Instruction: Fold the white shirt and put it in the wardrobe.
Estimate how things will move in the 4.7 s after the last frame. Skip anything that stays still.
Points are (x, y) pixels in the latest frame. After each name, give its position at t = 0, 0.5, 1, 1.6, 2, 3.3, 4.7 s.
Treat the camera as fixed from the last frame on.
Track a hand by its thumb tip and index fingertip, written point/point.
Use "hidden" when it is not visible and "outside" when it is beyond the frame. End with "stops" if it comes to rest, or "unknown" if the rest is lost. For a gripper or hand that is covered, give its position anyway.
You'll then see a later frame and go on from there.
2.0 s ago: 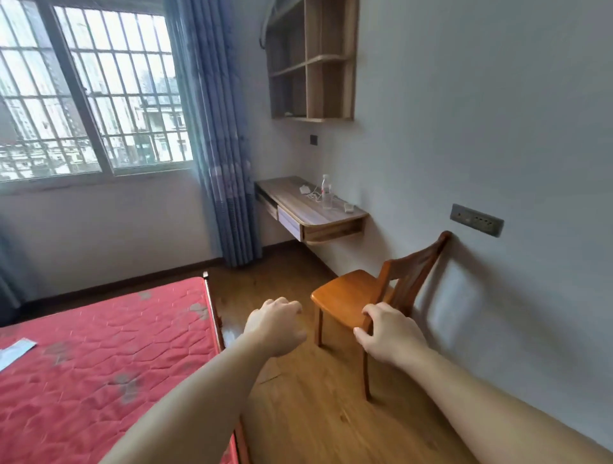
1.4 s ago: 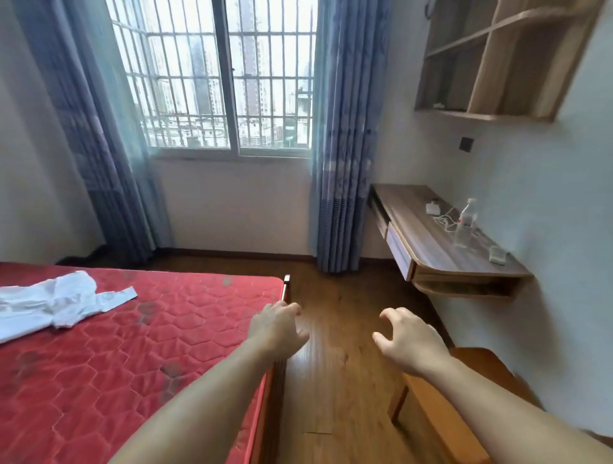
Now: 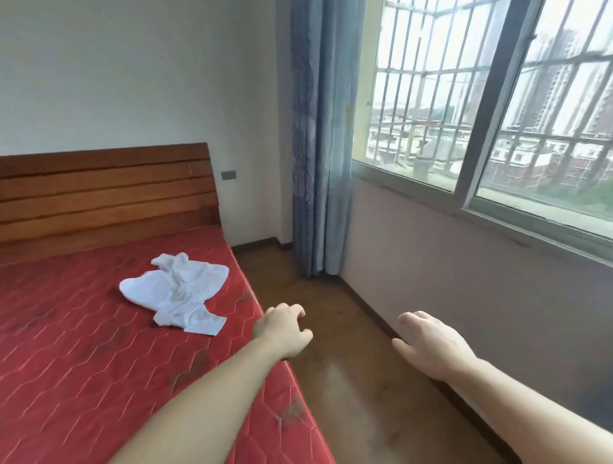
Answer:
white long-sleeved shirt: (178, 290) (178, 290) (178, 290) (178, 290) (178, 290) (184, 279) (147, 196)
left hand: (307, 329)/(303, 312) (308, 293)/(298, 286) (260, 272)/(249, 270) (210, 256)/(201, 257) (184, 278)/(174, 282) (194, 303)/(191, 305) (108, 143)/(115, 141)
right hand: (391, 334)/(395, 317) (369, 267)/(362, 256) (300, 247)/(292, 241) (228, 239)/(218, 238) (208, 268)/(201, 268) (189, 287)/(185, 289) (135, 153)/(133, 158)

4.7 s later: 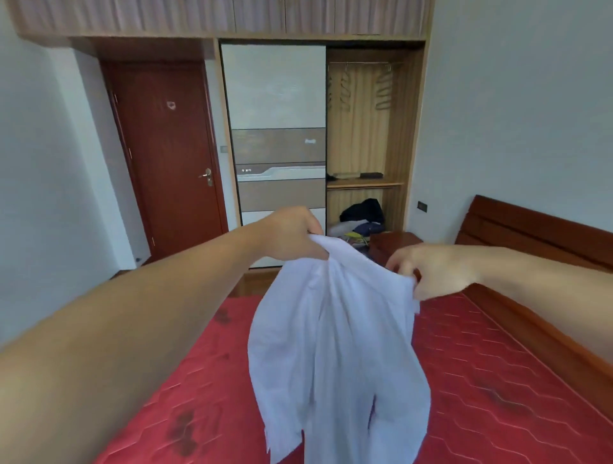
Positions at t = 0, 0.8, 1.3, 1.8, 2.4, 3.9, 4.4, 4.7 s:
white long-sleeved shirt: (337, 359) (383, 391) (392, 394) (400, 409) (389, 450) outside outside outside
left hand: (323, 252)/(303, 254) (399, 348)/(394, 351) (407, 312)/(395, 309) (382, 338)/(363, 337) (349, 381)/(349, 380) outside outside outside
right hand: (414, 291)/(407, 296) (412, 268)/(413, 277) (444, 282)/(433, 277) (469, 294)/(467, 295) (457, 380)/(448, 378) outside outside outside

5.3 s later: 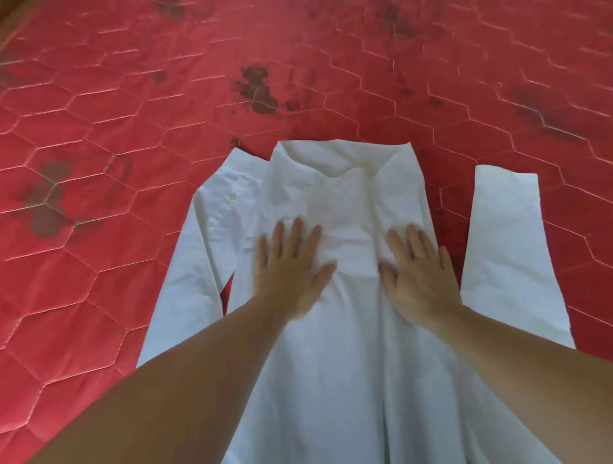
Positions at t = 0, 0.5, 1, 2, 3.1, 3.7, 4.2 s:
white long-sleeved shirt: (354, 335) (365, 330) (359, 325) (351, 313) (351, 312) (354, 319) (359, 312)
left hand: (331, 261)/(317, 222) (287, 226)/(273, 195) (298, 212)/(285, 181) (299, 163)/(295, 160) (322, 155)/(310, 167) (309, 182)/(306, 162) (300, 206)/(294, 173)
right hand: (385, 262)/(390, 229) (460, 228)/(473, 208) (406, 218)/(424, 190) (381, 210)/(396, 184) (380, 213)/(395, 190) (383, 206)/(395, 181) (342, 189)/(346, 161)

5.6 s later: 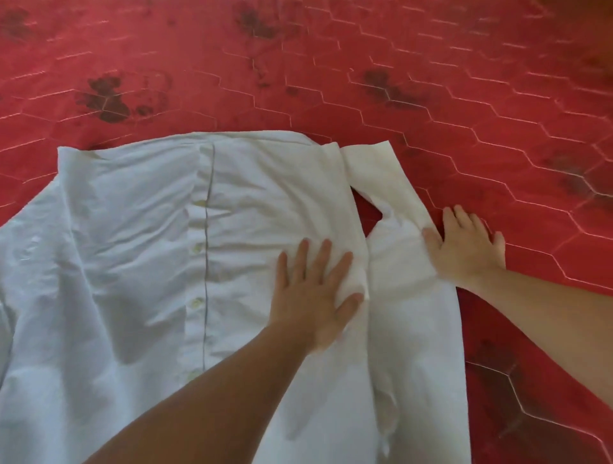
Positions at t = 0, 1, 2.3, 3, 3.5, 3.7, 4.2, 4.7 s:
white long-sleeved shirt: (220, 335) (207, 407) outside (131, 444) (104, 418) (142, 382) (114, 344) (160, 309)
left hand: (358, 292)/(347, 247) outside outside outside outside outside outside outside/(21, 220)
right hand: (427, 225)/(447, 211) outside outside outside outside (63, 268)/(94, 278) (62, 186)/(69, 200) (136, 170)/(142, 178)

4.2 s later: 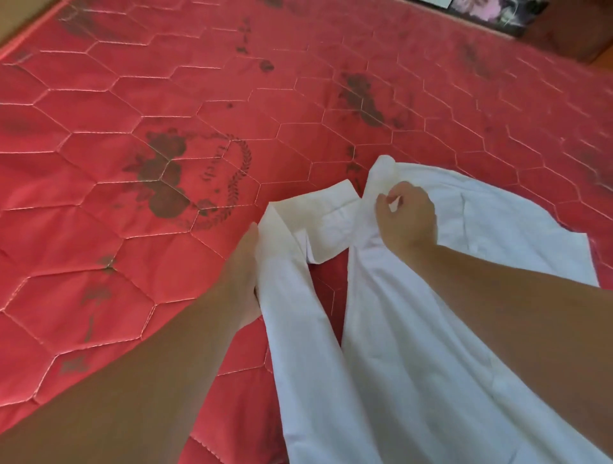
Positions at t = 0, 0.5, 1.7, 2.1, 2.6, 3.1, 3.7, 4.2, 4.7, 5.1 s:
white long-sleeved shirt: (450, 354) (449, 327) (454, 341) (469, 337) (482, 349) (493, 333) (480, 362) (514, 403) (521, 431) (522, 460)
left hand: (259, 225)/(282, 232) (316, 186)/(320, 202) (293, 123)/(303, 125) (322, 105)/(318, 59) (343, 212)/(341, 233) (405, 132)/(386, 135) (345, 208)/(340, 221) (376, 249)/(366, 255) (366, 314)/(356, 312) (321, 401)/(336, 373)
right hand: (386, 191)/(387, 205) (407, 185)/(407, 193) (330, 135)/(321, 133) (286, 166)/(281, 138) (422, 208)/(398, 233) (438, 141)/(432, 140) (407, 251)/(398, 257) (424, 363)/(416, 405) (443, 445)/(424, 461) outside

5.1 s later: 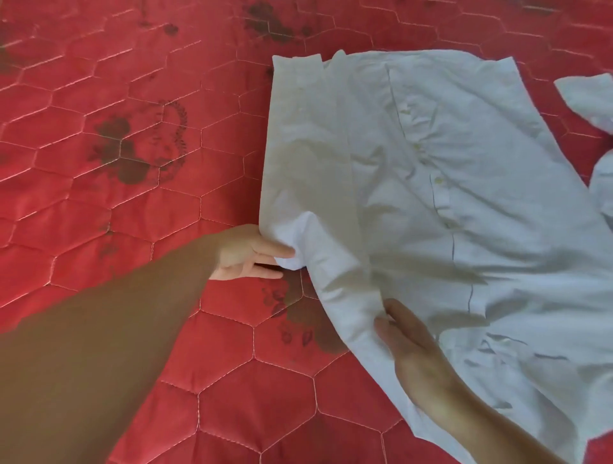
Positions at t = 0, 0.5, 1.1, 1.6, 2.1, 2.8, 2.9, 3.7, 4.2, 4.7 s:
white long-sleeved shirt: (441, 230) (445, 258) (442, 266) (450, 263) (424, 256) (504, 272) (488, 273) (487, 230) (463, 205) (428, 216)
left hand: (293, 258)/(305, 242) (278, 259)/(277, 262) (244, 280)/(240, 251) (354, 307)/(349, 261) outside outside outside outside (562, 187)/(559, 176) (534, 173)/(527, 183)
right hand: (377, 322)/(360, 326) (346, 394)/(354, 409) (327, 458)/(353, 456) (418, 352)/(419, 348) outside outside outside outside/(603, 130) (528, 64)/(527, 85) (525, 74)/(526, 88)

